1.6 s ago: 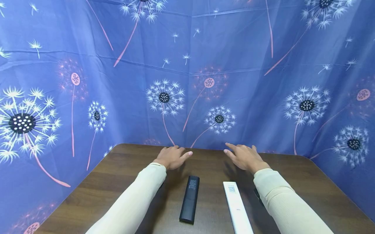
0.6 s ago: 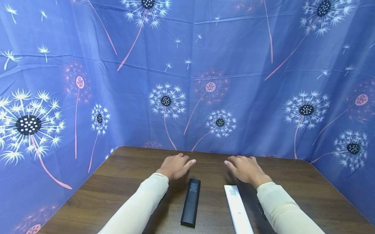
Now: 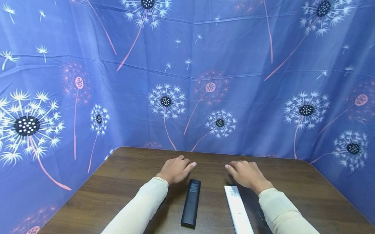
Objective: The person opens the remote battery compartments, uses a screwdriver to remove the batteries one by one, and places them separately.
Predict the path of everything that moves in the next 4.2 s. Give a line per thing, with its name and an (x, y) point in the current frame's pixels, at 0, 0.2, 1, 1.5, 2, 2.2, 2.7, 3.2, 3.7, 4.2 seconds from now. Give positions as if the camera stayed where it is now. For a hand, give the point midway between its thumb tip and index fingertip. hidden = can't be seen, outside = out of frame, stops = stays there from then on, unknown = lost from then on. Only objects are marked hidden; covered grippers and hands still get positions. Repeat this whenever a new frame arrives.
left hand: (196, 165) (197, 166) (205, 173) (210, 180) (217, 186) (218, 188) (224, 194) (229, 197) (231, 198) (234, 197)
right hand: (232, 167) (233, 167) (232, 174) (231, 177) (232, 182) (233, 183) (233, 188) (234, 191) (237, 192) (236, 195)

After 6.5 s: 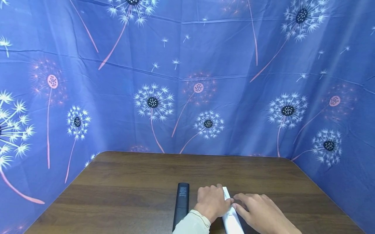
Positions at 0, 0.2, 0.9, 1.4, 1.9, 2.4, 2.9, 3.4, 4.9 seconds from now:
right hand: (237, 206) (237, 205) (242, 210) (257, 214) (269, 214) (274, 215) (277, 218) (278, 222) (281, 224)

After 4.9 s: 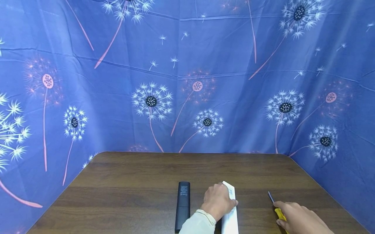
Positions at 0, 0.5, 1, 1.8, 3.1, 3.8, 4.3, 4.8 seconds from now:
white remote control: (230, 209) (229, 209) (228, 206) (231, 203) (233, 200) (231, 198) (229, 194) (227, 192)
white battery cover: (231, 223) (229, 223) (227, 221) (233, 219) (237, 215) (235, 214) (234, 210) (231, 207)
left hand: (234, 201) (232, 198) (234, 201) (236, 194) (236, 185) (234, 181) (232, 173) (226, 169)
right hand: (281, 220) (283, 221) (284, 221) (282, 217) (283, 225) (274, 210) (255, 203) (243, 197)

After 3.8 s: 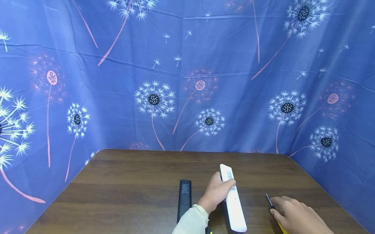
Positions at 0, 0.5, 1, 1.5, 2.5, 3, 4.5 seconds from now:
white remote control: (233, 196) (231, 193) (228, 191) (228, 190) (225, 190) stops
white battery cover: (237, 212) (236, 208) (233, 205) (232, 205) stops
left hand: (236, 180) (234, 172) (227, 168) (226, 166) (224, 167) (222, 167) (221, 168)
right hand: (275, 209) (256, 202) (245, 196) (239, 195) (231, 196) (229, 198) (228, 195)

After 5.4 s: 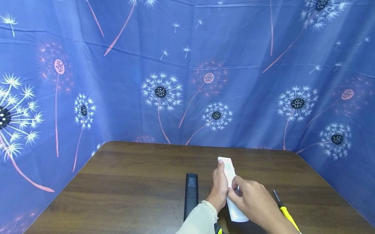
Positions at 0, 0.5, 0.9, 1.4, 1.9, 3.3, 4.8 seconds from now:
white battery cover: (237, 204) (237, 204) (237, 205) (238, 207) (240, 205) (252, 198) (271, 227)
right hand: (237, 193) (237, 193) (238, 194) (239, 195) (240, 193) (255, 191) (267, 215)

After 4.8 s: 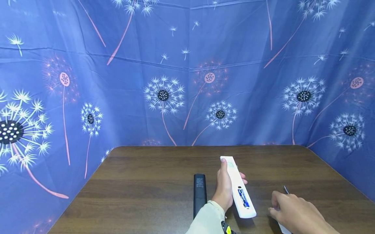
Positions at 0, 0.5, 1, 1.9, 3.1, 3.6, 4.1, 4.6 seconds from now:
right hand: (277, 213) (278, 218) (279, 220) (279, 217) (291, 211) (294, 207) (299, 209) (301, 211)

